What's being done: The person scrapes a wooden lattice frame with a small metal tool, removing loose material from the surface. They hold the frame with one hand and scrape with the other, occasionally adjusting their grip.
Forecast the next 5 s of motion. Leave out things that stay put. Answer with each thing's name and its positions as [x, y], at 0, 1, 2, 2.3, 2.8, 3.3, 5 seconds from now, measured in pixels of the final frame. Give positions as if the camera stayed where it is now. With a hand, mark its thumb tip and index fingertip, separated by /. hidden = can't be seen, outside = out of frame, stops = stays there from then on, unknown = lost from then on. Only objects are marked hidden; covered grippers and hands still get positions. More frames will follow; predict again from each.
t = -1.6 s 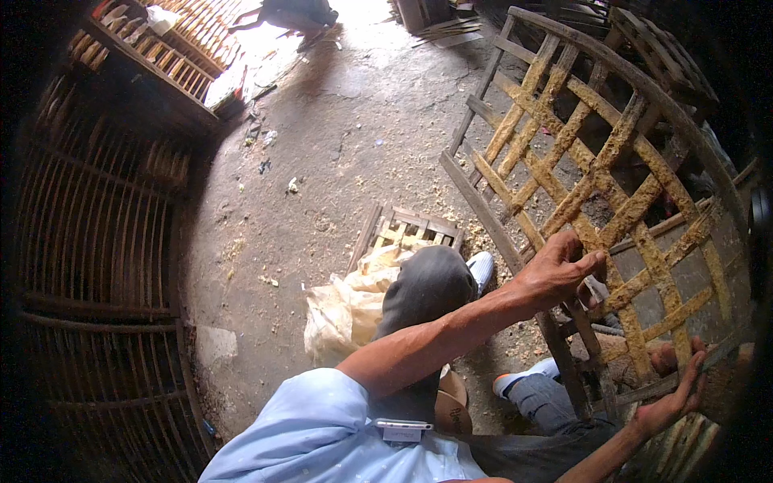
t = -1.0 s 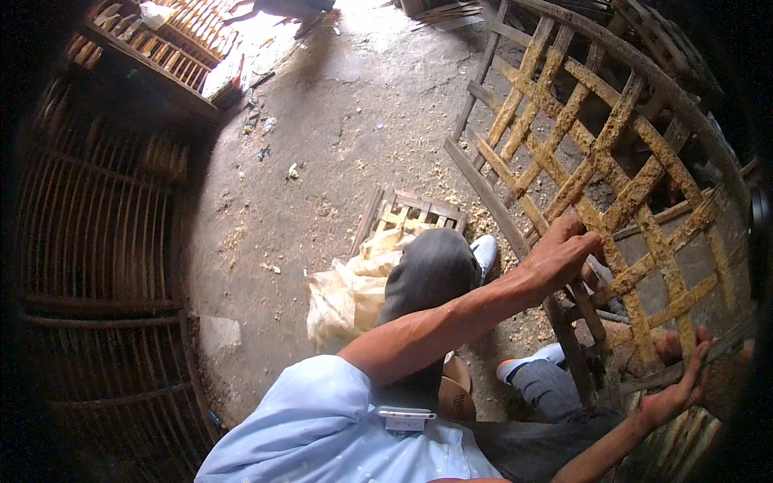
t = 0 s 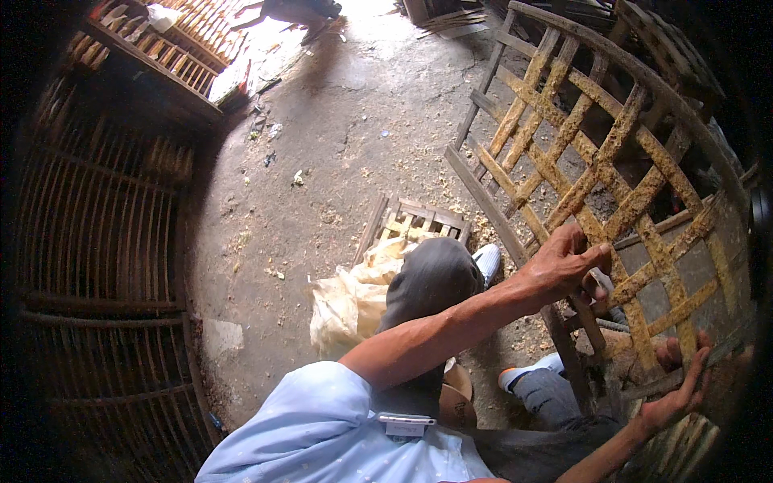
woven bamboo lattice frame: [610, 184] [604, 182] [606, 183] [604, 181] [603, 181] [599, 181] [629, 233]
left hand: [608, 244]/[590, 262] [600, 244]/[587, 257] [600, 244]/[590, 263] [599, 240]/[591, 259] [599, 235]/[593, 259] [595, 236]/[585, 261] [585, 222]/[584, 245]

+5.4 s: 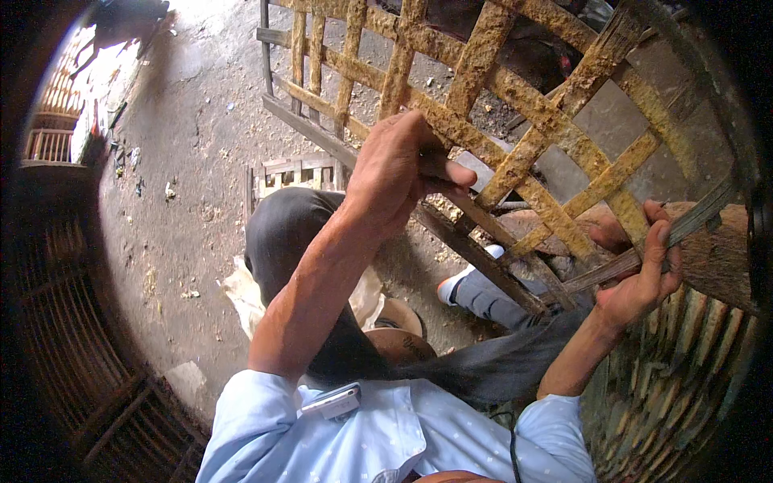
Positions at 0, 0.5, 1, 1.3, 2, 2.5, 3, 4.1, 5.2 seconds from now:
woven bamboo lattice frame: [505, 99] [503, 98] [504, 96] [505, 95] [512, 91] [507, 89] [490, 92] [498, 91] [502, 92]
left hand: [419, 110]/[432, 134] [406, 102]/[429, 125] [415, 102]/[438, 120] [403, 105]/[431, 122] [450, 116]/[452, 132] [460, 129]/[455, 138] [443, 130]/[438, 137] [461, 141]/[441, 143] [473, 137]/[438, 145]
right hand: [663, 224]/[649, 209] [658, 220]/[647, 206] [658, 215]/[649, 201] [655, 218]/[644, 205] [661, 217]/[645, 204] [660, 221]/[645, 206] [649, 230]/[640, 217] [643, 225]/[646, 214] [643, 224]/[639, 216]

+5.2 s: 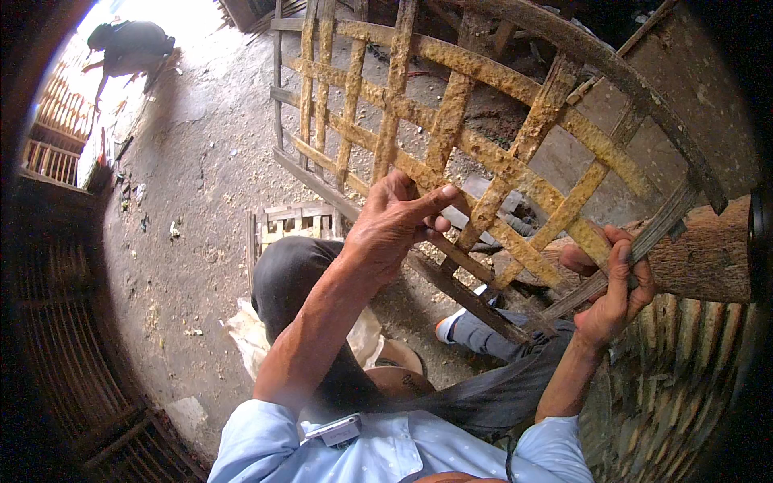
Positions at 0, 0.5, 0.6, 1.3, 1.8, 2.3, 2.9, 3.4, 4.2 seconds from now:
woven bamboo lattice frame: [476, 144] [458, 150] [466, 149] [469, 148] [468, 146] [455, 147] [473, 144] [473, 142] [461, 144]
left hand: [451, 188]/[422, 196] [435, 188]/[422, 191] [439, 188]/[424, 192] [442, 191]/[425, 194] [448, 192]/[427, 198] [437, 187]/[417, 190] [435, 189]/[423, 195] [424, 182]/[429, 190] [426, 184]/[416, 194]
right hand: [617, 247]/[614, 239] [602, 253]/[613, 245] [604, 252]/[614, 244] [620, 251]/[611, 236] [614, 249]/[602, 236] [613, 250]/[604, 234] [621, 250]/[614, 239] [621, 248]/[612, 234] [607, 252]/[601, 241]

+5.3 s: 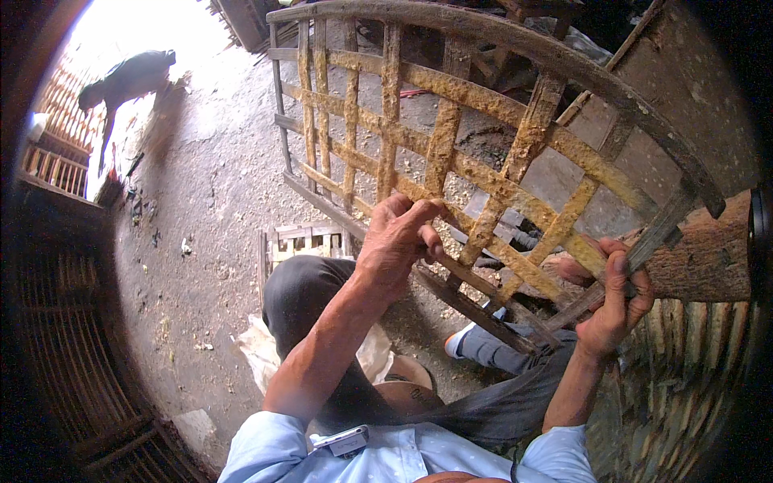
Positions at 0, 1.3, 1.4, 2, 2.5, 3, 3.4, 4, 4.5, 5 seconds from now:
left hand: [434, 201]/[437, 209] [440, 211]/[423, 226] [439, 210]/[423, 225] [418, 193]/[427, 205] [435, 211]/[431, 222] [429, 206]/[429, 215] [425, 202]/[420, 214] [439, 216]/[418, 221] [437, 216]/[416, 222] [464, 227]/[423, 228]
right hand: [612, 259]/[611, 251] [627, 253]/[616, 243] [629, 252]/[618, 241] [617, 254]/[609, 246] [626, 249]/[612, 240] [629, 250]/[614, 239] [617, 254]/[606, 244] [614, 256]/[604, 248] [613, 262]/[605, 249] [618, 251]/[605, 239]

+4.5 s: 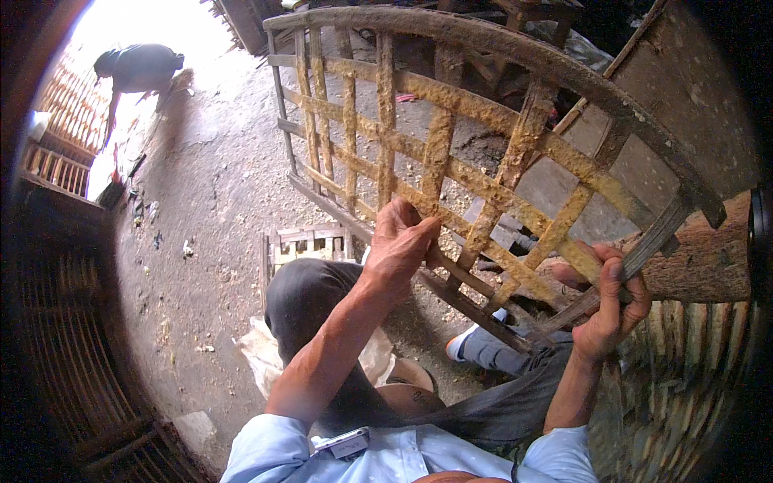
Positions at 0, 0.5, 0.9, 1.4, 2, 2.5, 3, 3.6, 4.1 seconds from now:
left hand: [440, 218]/[419, 224] [466, 229]/[427, 230] [461, 232]/[426, 224] [444, 225]/[426, 218] [470, 222]/[431, 229] [463, 220]/[426, 228] [459, 217]/[430, 224] [459, 221]/[433, 228] [467, 223]/[446, 218]

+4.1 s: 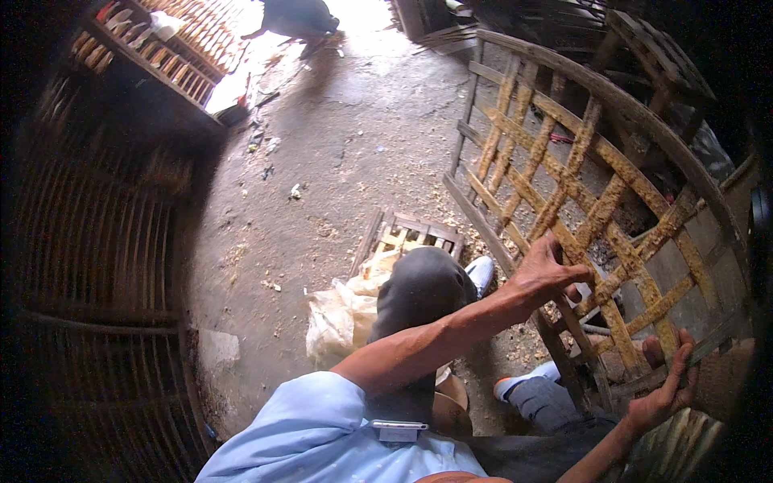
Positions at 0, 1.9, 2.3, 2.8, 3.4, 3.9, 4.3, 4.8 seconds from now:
woven bamboo lattice frame: [598, 217] [614, 219] [619, 227] [622, 228] [620, 228] [610, 212] stops
left hand: [591, 275]/[573, 264] [585, 259]/[572, 269] [584, 233]/[582, 263] [583, 254]/[569, 265] [598, 259]/[576, 266] [604, 259]/[582, 270] [601, 285]/[577, 248] [596, 281]/[573, 237]

